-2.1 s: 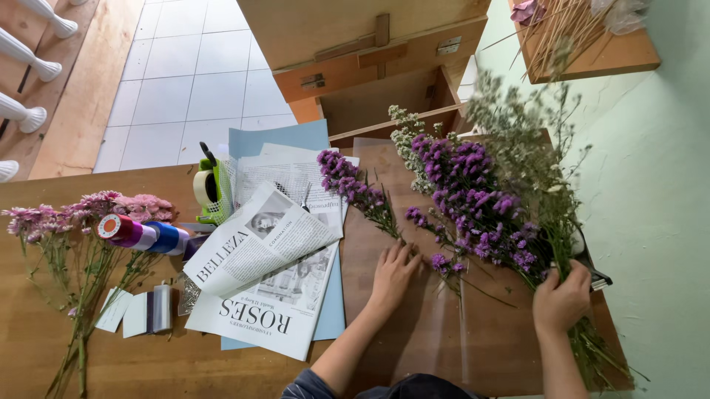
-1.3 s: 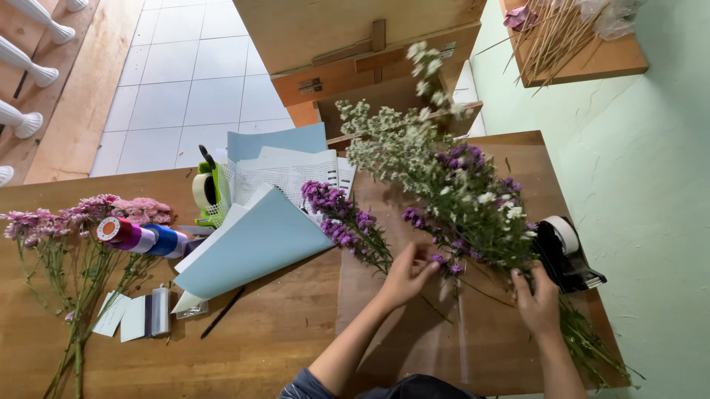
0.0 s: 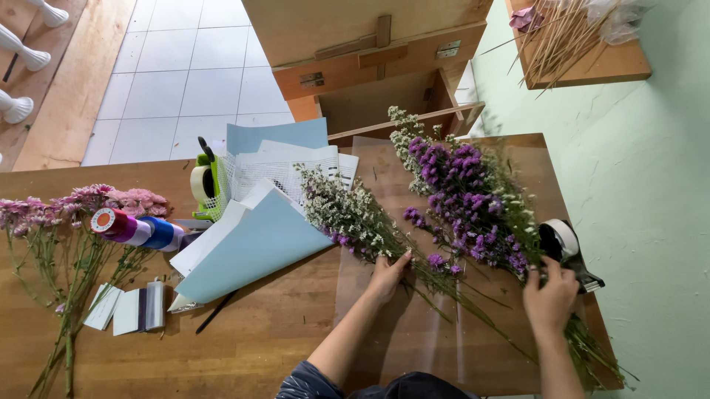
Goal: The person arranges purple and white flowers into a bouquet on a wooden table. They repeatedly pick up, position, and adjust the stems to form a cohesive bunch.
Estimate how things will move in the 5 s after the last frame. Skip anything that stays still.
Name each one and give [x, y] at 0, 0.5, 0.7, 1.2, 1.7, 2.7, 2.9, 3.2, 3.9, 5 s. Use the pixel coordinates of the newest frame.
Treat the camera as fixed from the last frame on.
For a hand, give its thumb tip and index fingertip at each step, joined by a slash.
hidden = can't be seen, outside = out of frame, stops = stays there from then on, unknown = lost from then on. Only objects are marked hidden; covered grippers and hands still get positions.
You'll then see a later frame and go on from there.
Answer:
purple flower stem: [346, 238] [346, 238] [346, 238] [346, 238] [346, 238] [346, 238] [339, 226] [340, 223] [331, 217] [335, 212]
dense white flower stem: [355, 216] [360, 219] [364, 227] [371, 222] [373, 214] [366, 221] [354, 235] [355, 235] [351, 216] [398, 187]
leafy white flower stem: [513, 205] [497, 218] [497, 218] [497, 218] [497, 218] [497, 218] [497, 218] [497, 218] [497, 223] [492, 219]
left hand: [409, 253]/[398, 255] [419, 270]/[407, 258] [440, 266]/[421, 272] [402, 247]/[391, 259] [445, 254]/[425, 260] [426, 258]/[420, 275] [423, 271]/[426, 277] [416, 265]/[427, 274] [395, 241]/[407, 254] [415, 244]/[408, 232]
right hand: [532, 269]/[544, 258] [468, 267]/[468, 250] [449, 259]/[449, 254] [441, 269]/[441, 261] [435, 269]/[431, 264] [438, 268]/[437, 270] [466, 263]/[461, 265] [465, 263]/[456, 269] [506, 282]/[499, 282] [449, 274]/[444, 270]

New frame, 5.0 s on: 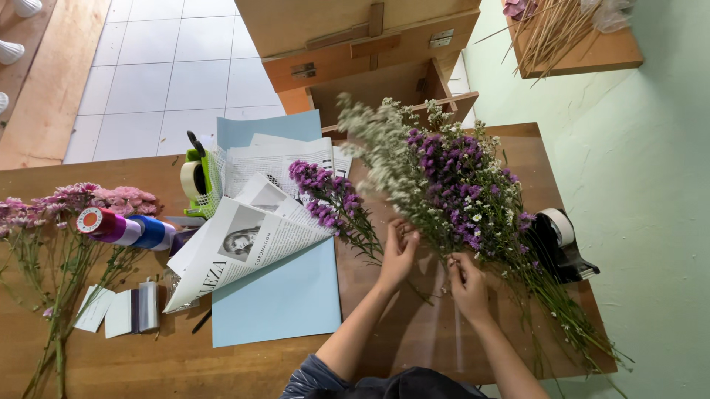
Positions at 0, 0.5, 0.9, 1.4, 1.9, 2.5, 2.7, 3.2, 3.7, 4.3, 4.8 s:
dense white flower stem: [397, 177] [406, 177] [392, 175] [382, 177] [379, 168] stops
leafy white flower stem: [496, 211] [496, 211] [496, 211] [496, 211] [496, 211] [496, 211] [492, 201] [420, 207] [350, 255] [376, 232] [408, 228]
left hand: [415, 235]/[408, 223] [388, 262]/[392, 244] [413, 272]/[423, 258] [405, 247]/[426, 236] [418, 240]/[423, 230] [433, 244]/[435, 229] [437, 251]/[436, 234] [395, 244]/[397, 240] [368, 264]/[360, 269] [400, 252]/[389, 244] [396, 245]/[394, 246]
right hand: [449, 264]/[444, 261] [456, 252]/[455, 252] [445, 244]/[446, 240] [487, 251]/[485, 249] [434, 219]/[426, 208] [506, 246]/[523, 234] [530, 251]/[533, 248] [463, 257]/[458, 239] [405, 268]/[404, 256] [414, 253]/[410, 239] [429, 237]/[424, 226]

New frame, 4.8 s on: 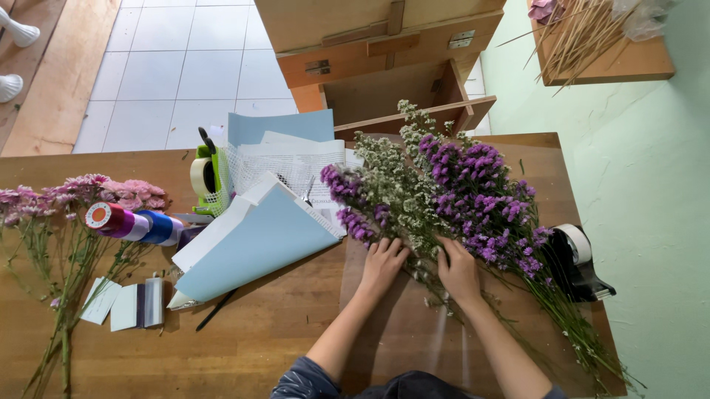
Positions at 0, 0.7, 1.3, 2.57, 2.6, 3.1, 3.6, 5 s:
purple flower stem: [357, 208] [354, 207] [398, 159] [420, 170] stops
leafy white flower stem: [419, 238] [416, 237] [416, 237] [398, 233] [398, 232] [404, 236] [403, 236] [400, 247]
left hand: [405, 254]/[403, 255] [383, 249]/[385, 244] [423, 242]/[424, 220] [383, 223]/[374, 219] [382, 223]/[374, 220] [385, 227]/[384, 227] [395, 224]/[400, 229] [442, 278]/[437, 277]
right hand: [440, 248]/[435, 237] [419, 285]/[416, 276] [460, 272]/[455, 252] [415, 220]/[415, 212] [417, 220]/[420, 209] [439, 228]/[431, 226] [423, 247]/[425, 247] [443, 265]/[441, 259]

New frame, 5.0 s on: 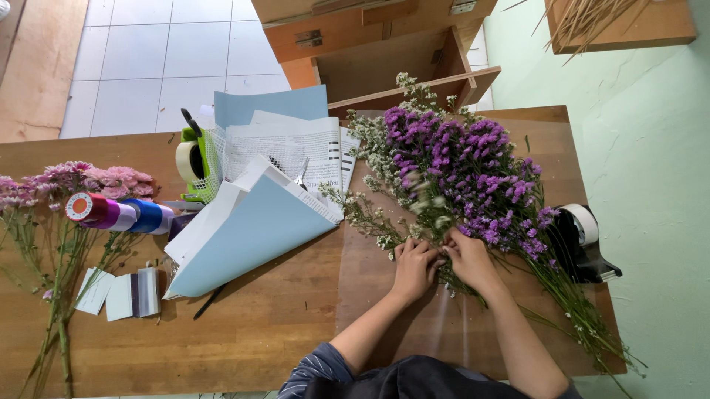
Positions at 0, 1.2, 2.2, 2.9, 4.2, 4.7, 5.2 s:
purple flower stem: [422, 153] [422, 153] [422, 153] [436, 143] [367, 184] [373, 191] [373, 191]
dense white flower stem: [380, 161] [380, 161] [380, 161] [380, 161] [402, 143] [400, 153] [400, 153]
leafy white flower stem: [399, 231] [399, 236] [414, 229] [435, 235] stops
small white flower sprig: hidden [345, 233] [301, 259] [325, 204] stops
left hand: [443, 263]/[437, 261] [358, 266]/[354, 259] [325, 251]/[312, 243] [405, 245]/[404, 226] [414, 232]/[406, 216] [414, 222]/[413, 203] [434, 230]/[434, 211]
right hand: [444, 250]/[442, 243] [439, 257]/[435, 246] [442, 235]/[449, 228] [476, 248]/[469, 234] [457, 208]/[452, 194] [515, 227]/[528, 209] [526, 238]/[543, 231]

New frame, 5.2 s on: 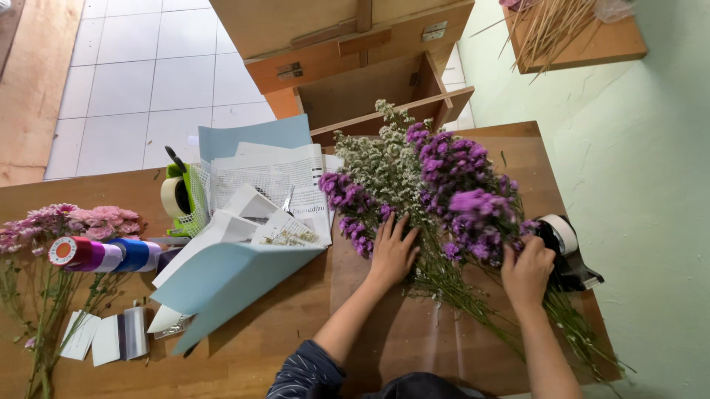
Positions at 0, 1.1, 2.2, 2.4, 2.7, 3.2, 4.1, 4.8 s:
tall white flower stem: [397, 127] [426, 161] [439, 184] [443, 172] [465, 173] [473, 174] [434, 202] [424, 207]
bunch of purple flowers: [472, 197] [483, 182] [496, 183] [496, 201] stops
left hand: [418, 249]/[417, 231] [440, 244]/[447, 244] [448, 229]/[427, 214] [432, 242]/[429, 230] [458, 268]/[461, 260] [458, 267]/[463, 263] [439, 250]/[425, 267] [438, 264]/[423, 269]
right hand: [507, 251]/[522, 243] [509, 237]/[521, 224] [518, 228]/[529, 220] [478, 250]/[497, 241] [510, 240]/[509, 241] [535, 243]/[539, 236] [486, 273]/[487, 271] [512, 275]/[520, 272]

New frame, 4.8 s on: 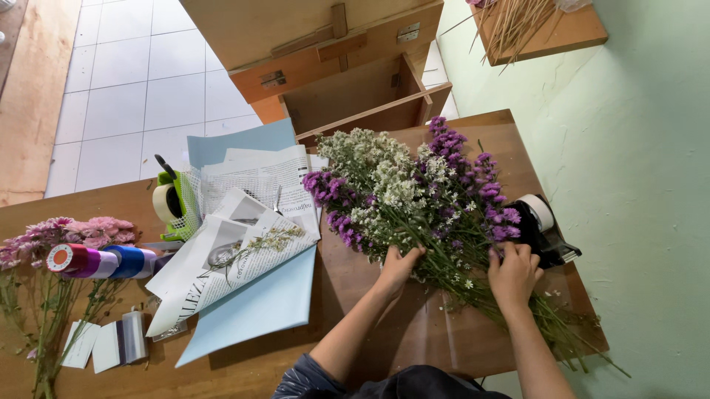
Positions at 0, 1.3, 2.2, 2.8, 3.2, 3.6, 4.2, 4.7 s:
tall white flower stem: [402, 194] [377, 189] [375, 212] [367, 226] [369, 276] [361, 242] [352, 223] [298, 227]
left hand: [419, 247]/[406, 254] [438, 253]/[434, 229] [428, 231]/[433, 227] [426, 241]/[434, 238] [448, 260]/[460, 257] [437, 250]/[445, 246] [429, 244]/[436, 246] [377, 225]/[390, 230]
right hand: [493, 254]/[501, 251] [488, 249]/[487, 245] [482, 268]/[477, 267] [501, 269]/[496, 266] [519, 261]/[510, 258] [515, 264]/[512, 261] [512, 264]/[509, 263] [522, 258]/[531, 248]

